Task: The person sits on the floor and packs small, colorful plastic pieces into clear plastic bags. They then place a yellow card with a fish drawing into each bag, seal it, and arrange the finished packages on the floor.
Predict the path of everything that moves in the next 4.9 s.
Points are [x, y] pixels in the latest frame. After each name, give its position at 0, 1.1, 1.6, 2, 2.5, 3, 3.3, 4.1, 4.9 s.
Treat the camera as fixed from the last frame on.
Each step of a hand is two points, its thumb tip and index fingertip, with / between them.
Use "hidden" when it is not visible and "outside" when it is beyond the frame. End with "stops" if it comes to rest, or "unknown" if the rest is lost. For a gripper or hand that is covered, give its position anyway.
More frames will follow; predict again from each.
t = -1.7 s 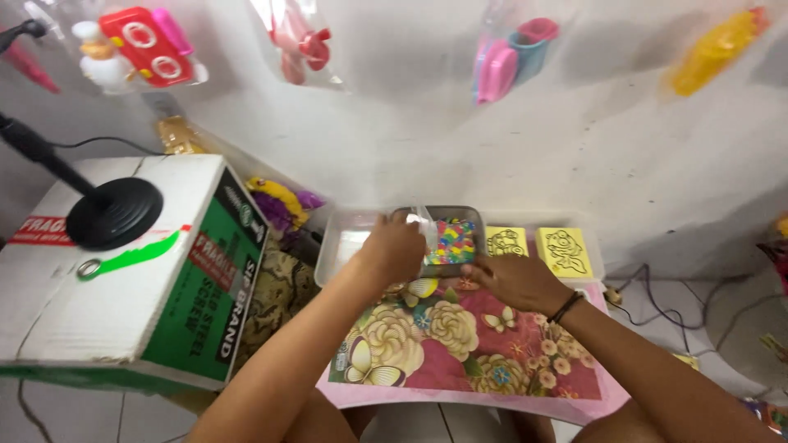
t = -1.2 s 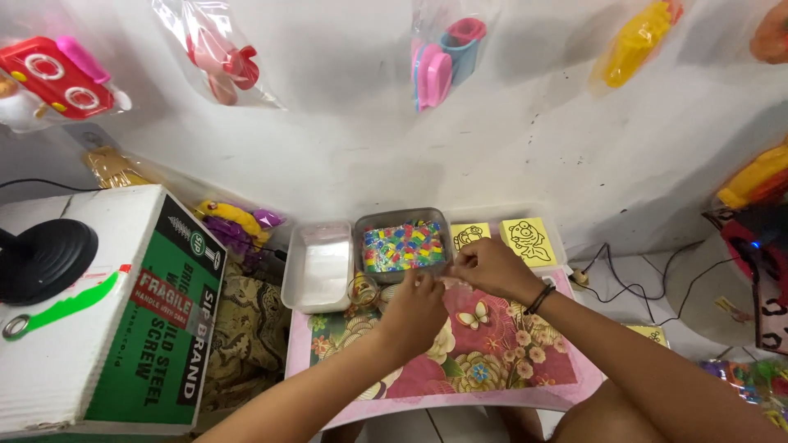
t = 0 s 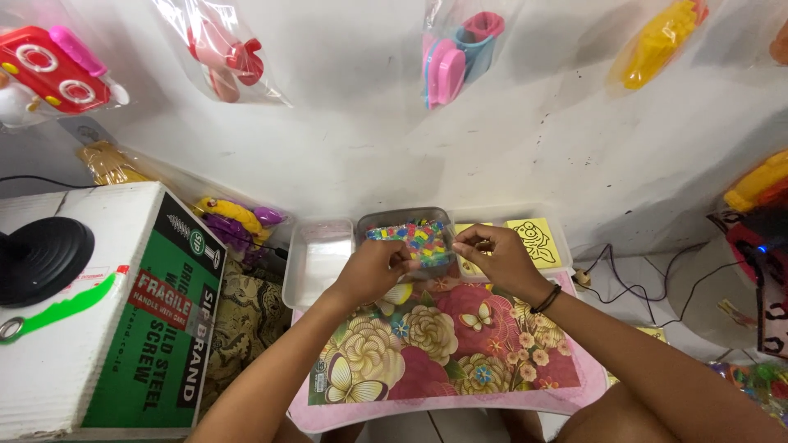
clear plastic bag: [428, 256] [426, 264] [426, 268] [427, 266] [426, 266] [419, 274] [422, 275] [427, 273] [434, 267]
left hand: [411, 267]/[409, 265] [414, 273]/[415, 271] [413, 279]/[419, 259] [409, 286]/[419, 254] [401, 269]/[420, 255] [397, 264]/[422, 253] [396, 265]/[422, 253] [410, 276]/[425, 247] [403, 272]/[423, 248]
right hand: [458, 247]/[455, 244] [449, 264]/[433, 258] [450, 260]/[436, 273] [452, 243]/[435, 267] [453, 242]/[444, 273] [449, 266]/[434, 272] [445, 264]/[443, 288] [447, 251]/[439, 273] [463, 243]/[438, 270]

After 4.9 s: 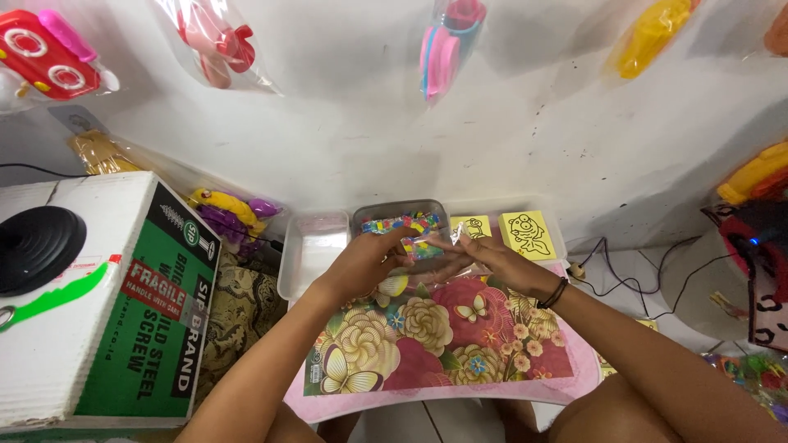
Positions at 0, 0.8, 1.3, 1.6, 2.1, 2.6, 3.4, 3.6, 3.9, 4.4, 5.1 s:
clear plastic bag: [431, 256] [421, 248] [422, 253] [428, 253] [425, 256] [427, 257] [440, 254] [436, 260] [429, 259] [417, 259] [414, 255]
yellow card with fish drawing: [527, 235] [527, 235] [527, 235] [527, 235] [532, 229] [533, 231] [536, 221] [517, 214] [514, 202] [504, 217] [500, 200]
left hand: [399, 261]/[420, 237] [385, 254]/[402, 235] [388, 257]/[404, 238] [392, 257]/[411, 238] [395, 261]/[413, 242] [394, 261]/[413, 243] [413, 262]/[437, 242] [411, 265]/[430, 246] [404, 262]/[423, 244] [389, 260]/[408, 238] [390, 258]/[403, 236]
right hand: [460, 232]/[435, 260] [479, 219]/[449, 230] [515, 251]/[515, 237] [521, 258]/[529, 241] [513, 256]/[521, 244] [505, 244]/[516, 245] [547, 215]/[531, 212] [543, 218]/[519, 207] [529, 208]/[513, 170] [520, 212]/[509, 186] [508, 225]/[520, 181]

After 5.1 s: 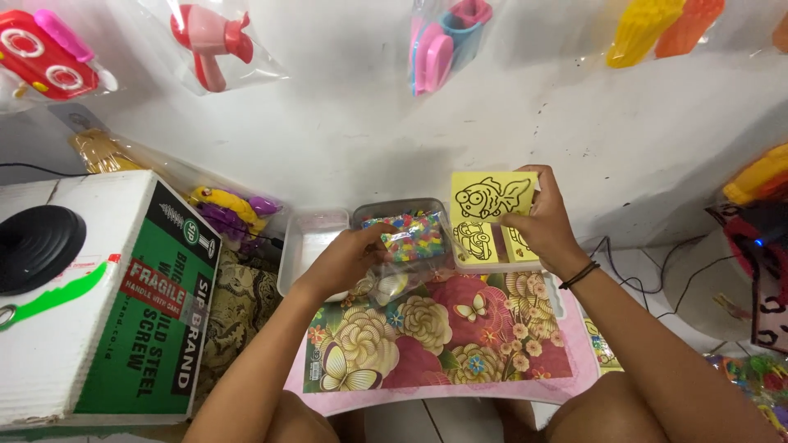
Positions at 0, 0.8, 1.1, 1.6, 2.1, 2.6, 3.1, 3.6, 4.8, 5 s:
clear plastic bag: [410, 252] [412, 245] [414, 245] [413, 244] [414, 245] [425, 249] [431, 249] [427, 252] [427, 244] [429, 245]
yellow card with fish drawing: [494, 198] [491, 203] [487, 205] [479, 218] [463, 228] [450, 240] [440, 249] [428, 255] [429, 242] [432, 241]
left hand: [385, 256]/[399, 234] [389, 250]/[396, 224] [392, 250]/[396, 224] [392, 250]/[395, 222] [392, 252]/[401, 225] [400, 258]/[411, 227] [398, 257]/[408, 228] [398, 255]/[406, 228] [395, 256]/[393, 251] [400, 257]/[397, 251]
right hand: [504, 222]/[517, 177] [508, 225]/[510, 191] [505, 226]/[505, 191] [501, 231]/[493, 198] [491, 238]/[477, 205] [463, 243]/[463, 225] [465, 245]/[470, 245] [469, 247]/[460, 228] [475, 233]/[469, 219] [470, 238]/[469, 231]

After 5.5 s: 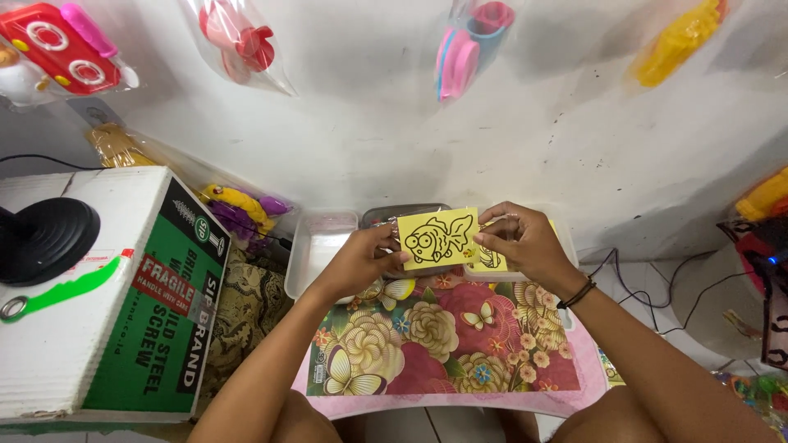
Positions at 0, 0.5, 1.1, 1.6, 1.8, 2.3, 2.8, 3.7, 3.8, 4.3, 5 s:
clear plastic bag: [437, 244] [433, 243] [431, 247] [430, 247] [429, 245] [429, 242] [429, 238] [403, 230] [390, 228] [370, 234] [365, 238]
yellow card with fish drawing: [438, 239] [432, 242] [427, 246] [421, 246] [419, 245] [420, 241] [420, 236] [388, 234] [376, 232] [354, 239] [350, 243]
left hand: [405, 256]/[406, 243] [404, 258]/[408, 242] [398, 246]/[400, 244] [397, 250]/[397, 239] [395, 249]/[395, 238] [398, 246]/[397, 233] [395, 250]/[399, 230] [367, 245]/[370, 233] [356, 244]/[358, 233] [332, 250]/[336, 239] [327, 254]/[332, 244]
right hand: [481, 240]/[478, 220] [479, 241]/[473, 222] [480, 235]/[468, 227] [480, 233]/[464, 222] [481, 227]/[464, 221] [485, 220]/[463, 219] [481, 228]/[465, 213] [485, 224]/[485, 179] [483, 226]/[483, 182] [458, 270]/[448, 247] [444, 268]/[442, 259]

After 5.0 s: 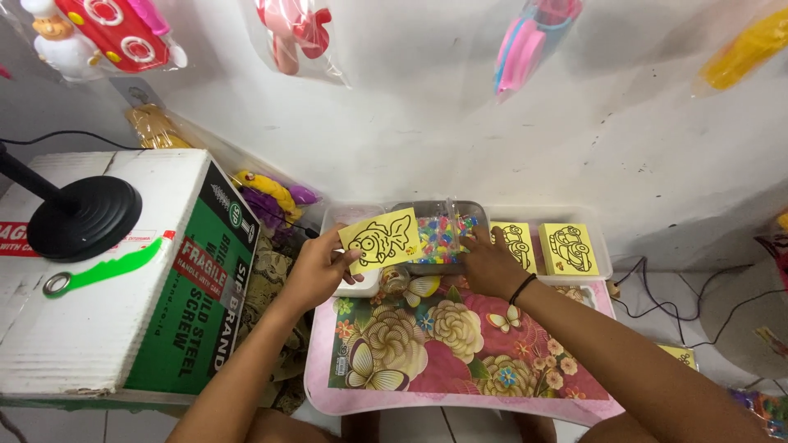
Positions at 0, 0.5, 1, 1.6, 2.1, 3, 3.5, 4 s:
clear plastic bag: [395, 236] [403, 237] [413, 237] [428, 236] [436, 238] [465, 254] [462, 253] [466, 262]
yellow card with fish drawing: [380, 240] [387, 240] [398, 240] [414, 238] [420, 240] [448, 256] [443, 254] [446, 262]
strip of small colorful plastic pieces: hidden hidden hidden [465, 236] [513, 230] [519, 242] [519, 247] [526, 240]
left hand: [357, 250]/[362, 241] [364, 249]/[370, 241] [374, 248]/[381, 238] [387, 247]/[395, 236] [394, 250]/[401, 236] [420, 268]/[425, 251] [416, 265]/[420, 244] [415, 270]/[419, 253]
right hand: [469, 271]/[467, 261] [465, 275]/[460, 257] [463, 278]/[461, 256] [471, 271]/[465, 250] [520, 236]/[521, 211] [531, 247]/[530, 209] [537, 250]/[536, 205] [545, 236]/[546, 197]

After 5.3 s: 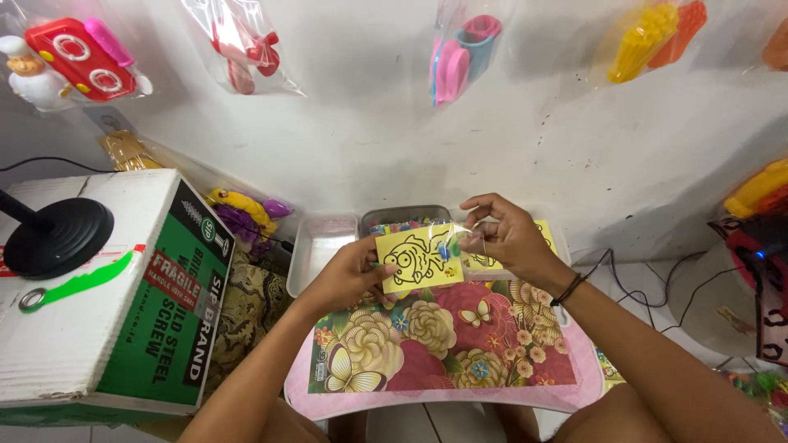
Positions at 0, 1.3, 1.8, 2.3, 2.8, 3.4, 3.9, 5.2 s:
clear plastic bag: [431, 255] [440, 266] [442, 263] [445, 261] [442, 263] [398, 221] [390, 224] [399, 228]
yellow card with fish drawing: [419, 257] [428, 270] [432, 265] [434, 264] [431, 268] [385, 225] [375, 229] [385, 232]
strip of small colorful plastic pieces: [447, 244] [430, 256] [423, 249] [418, 247] [415, 249] [364, 215] [355, 220] [365, 220]
left hand: [391, 268]/[395, 254] [412, 269]/[410, 259] [412, 267]/[412, 266] [410, 266]/[410, 264] [411, 264]/[413, 262] [370, 223]/[364, 236] [360, 228]/[355, 239] [372, 231]/[366, 243]
right hand: [464, 245]/[464, 205] [454, 257]/[450, 250] [447, 250]/[450, 247] [441, 246]/[450, 246] [438, 254]/[450, 254] [441, 247]/[439, 252] [394, 284]/[380, 279] [428, 282]/[432, 280]

